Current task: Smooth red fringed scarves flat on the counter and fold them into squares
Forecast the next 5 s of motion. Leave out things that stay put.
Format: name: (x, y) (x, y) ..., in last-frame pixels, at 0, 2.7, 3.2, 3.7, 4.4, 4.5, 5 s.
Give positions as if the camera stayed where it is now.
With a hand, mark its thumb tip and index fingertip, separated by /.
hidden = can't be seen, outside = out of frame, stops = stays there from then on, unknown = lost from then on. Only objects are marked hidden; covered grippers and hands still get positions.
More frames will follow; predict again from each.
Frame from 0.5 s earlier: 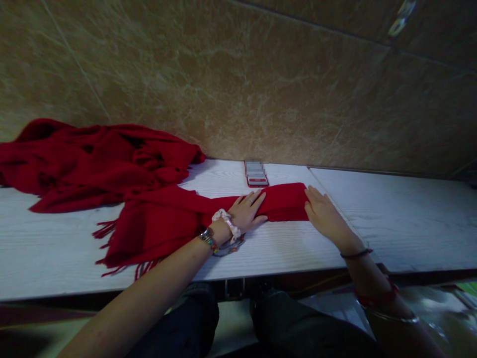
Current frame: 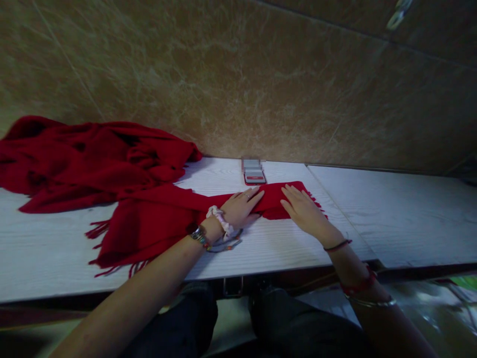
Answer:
red fringed scarf: (200, 210) (220, 205) (225, 207) (218, 209) (214, 210) (219, 210) (226, 207)
left hand: (258, 215)/(262, 193) (142, 194)/(148, 170) unknown
right hand: (282, 202)/(280, 189) (251, 218)/(246, 198) (258, 216)/(252, 204) (262, 216)/(256, 205) (290, 200)/(288, 185) (297, 201)/(296, 188) (309, 202)/(306, 190)

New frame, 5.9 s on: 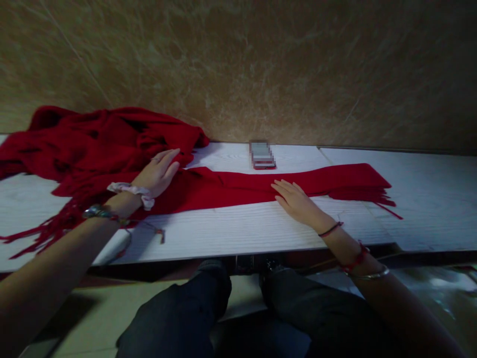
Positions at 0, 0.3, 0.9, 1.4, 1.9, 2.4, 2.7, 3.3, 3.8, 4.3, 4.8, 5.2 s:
red fringed scarf: (224, 189) (222, 191) (222, 196) (223, 197) (228, 194) (228, 195) (230, 194) (228, 197) (229, 196) (228, 199) (232, 195) (212, 197)
left hand: (180, 166)/(180, 154) (163, 184)/(167, 169) (153, 193)/(158, 176) (135, 190)/(140, 182) (109, 177)/(127, 166) (131, 192)/(132, 171) (134, 189)/(148, 181) (131, 212)/(152, 201) (142, 209)/(163, 194) (159, 223)/(183, 209) (220, 200)/(228, 187) (244, 205)/(255, 193)
right hand: (277, 197)/(270, 186) (279, 197)/(272, 186) (283, 197)/(276, 188) (283, 197)/(276, 189) (283, 198)/(275, 189) (283, 198)/(277, 189) (282, 196)/(276, 187) (296, 186)/(284, 180) (294, 197)/(280, 190) (297, 198)/(278, 193) (288, 199)/(275, 191) (287, 201)/(275, 190)

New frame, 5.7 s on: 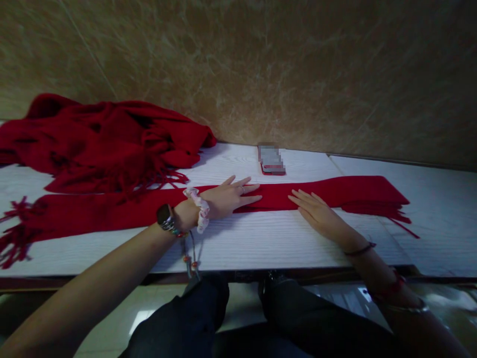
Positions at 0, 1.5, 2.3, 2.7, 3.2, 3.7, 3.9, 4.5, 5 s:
red fringed scarf: (224, 199) (230, 199) (237, 199) (236, 199) (237, 199) (236, 200) (239, 199) (237, 197) (232, 199)
left hand: (234, 202)/(261, 199) (234, 209)/(244, 197) (220, 206)/(243, 199) (219, 206)/(240, 194) (229, 216)/(243, 202) (228, 208)/(239, 194) (232, 207)/(239, 189) (234, 206)/(240, 190) (253, 204)/(256, 187)
right hand: (299, 209)/(286, 198) (280, 211)/(271, 196) (277, 207)/(263, 198) (262, 205)/(246, 197) (266, 209)/(249, 201) (261, 215)/(250, 202) (255, 199)/(254, 181) (292, 196)/(289, 182) (296, 198)/(291, 185)

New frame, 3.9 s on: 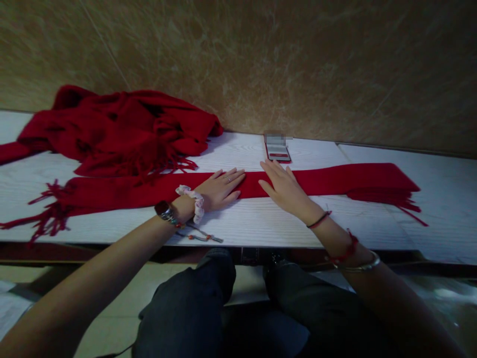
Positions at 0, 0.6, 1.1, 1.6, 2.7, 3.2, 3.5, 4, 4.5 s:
red fringed scarf: (244, 185) (242, 184) (238, 186) (239, 186) (231, 185) stops
left hand: (238, 192)/(245, 176) (240, 191)/(245, 177) (258, 190)/(262, 175) (258, 193)/(261, 174) (251, 188)/(254, 172) (253, 190)/(260, 175) (252, 195)/(262, 182) (243, 190)/(252, 181) unknown
right hand: (260, 185)/(259, 168) (297, 183)/(294, 170) (300, 186)/(296, 174) (273, 191)/(268, 177) (329, 182)/(330, 172) (320, 179)/(318, 167) (285, 195)/(280, 180) (325, 175)/(328, 161) (351, 176)/(353, 168)

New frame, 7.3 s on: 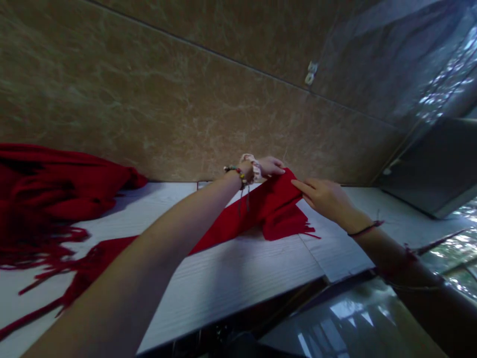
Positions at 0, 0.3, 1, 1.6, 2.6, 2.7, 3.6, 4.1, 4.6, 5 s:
red fringed scarf: (231, 221) (215, 227) (204, 233) (208, 232) (207, 233) (205, 233) (207, 234) (209, 235) (184, 236) (145, 242)
left hand: (286, 171)/(286, 173) (287, 228)/(286, 203) (261, 223)/(272, 201) (250, 227)/(271, 214) (259, 228)/(280, 214) (257, 234)/(280, 216) (267, 238)/(281, 219) (284, 232)/(276, 207) (238, 233)/(242, 212) (206, 240)/(211, 214)
right hand: (302, 193)/(292, 184) (310, 218)/(299, 209) (310, 203)/(301, 195) (308, 217)/(295, 206) (309, 214)/(301, 200) (309, 216)/(298, 204) (306, 220)/(292, 201) (286, 209)/(279, 201) (257, 215)/(254, 205) (230, 218)/(228, 205)

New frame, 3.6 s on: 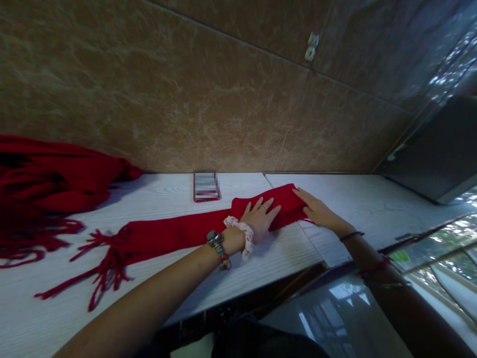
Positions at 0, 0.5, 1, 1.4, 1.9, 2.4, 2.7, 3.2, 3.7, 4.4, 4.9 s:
red fringed scarf: (205, 224) (207, 225) (181, 226) (141, 233) (145, 235) (148, 233) (147, 233) (150, 232) (147, 234) stops
left hand: (266, 227)/(280, 207) (283, 220)/(275, 196) (236, 223)/(240, 201) (203, 229)/(208, 204) (216, 236)/(214, 207) stops
right hand: (306, 208)/(291, 189) (285, 197)/(278, 190) (255, 204)/(252, 194) (227, 208)/(225, 194) (225, 211)/(225, 198) (252, 204)/(246, 192) (243, 203)/(245, 187) (250, 196)/(251, 183) (234, 209)/(229, 199) (228, 222)/(230, 203) (229, 215)/(227, 196)

